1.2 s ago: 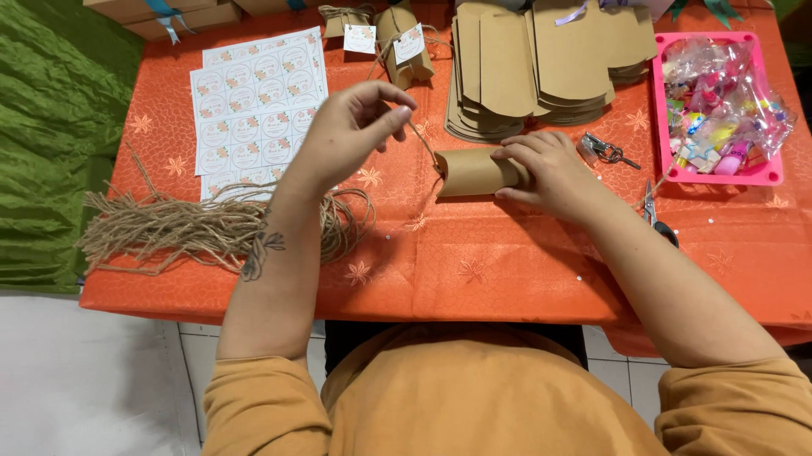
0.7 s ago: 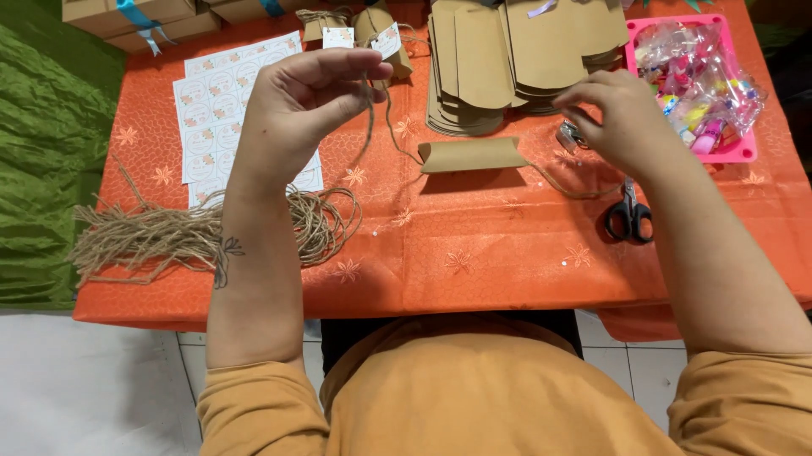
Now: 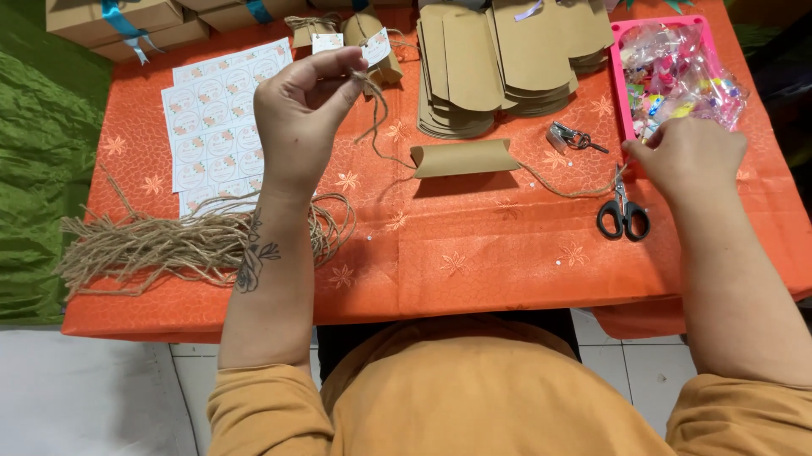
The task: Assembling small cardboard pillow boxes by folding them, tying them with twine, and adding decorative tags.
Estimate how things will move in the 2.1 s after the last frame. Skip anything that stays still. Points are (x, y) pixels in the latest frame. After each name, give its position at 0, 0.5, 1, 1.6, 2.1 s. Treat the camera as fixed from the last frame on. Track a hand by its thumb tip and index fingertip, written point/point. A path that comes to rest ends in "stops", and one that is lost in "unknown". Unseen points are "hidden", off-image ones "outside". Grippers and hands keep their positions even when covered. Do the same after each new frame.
length of jute twine: (377, 133) (429, 141) (466, 173) (462, 120) (463, 169)
left hand: (361, 79)/(356, 50) (425, 71)/(411, 96) (472, 125)/(465, 134) (470, 92)/(478, 88) (468, 89)/(472, 81)
right hand: (630, 142)/(650, 163) (648, 144)/(646, 150) (492, 111)/(489, 109) (444, 159)/(446, 161) (491, 120)/(492, 120)

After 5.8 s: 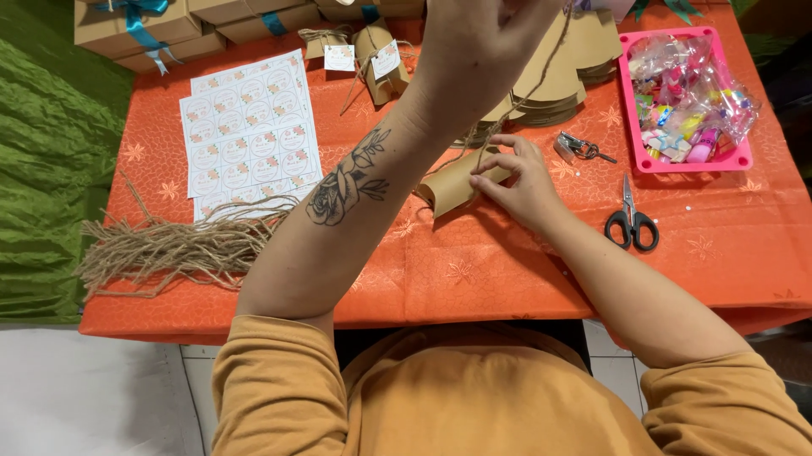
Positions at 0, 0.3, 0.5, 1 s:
right hand: (472, 181)/(478, 175) (497, 182)/(505, 180) (508, 186)/(508, 177) (517, 181)/(512, 170)

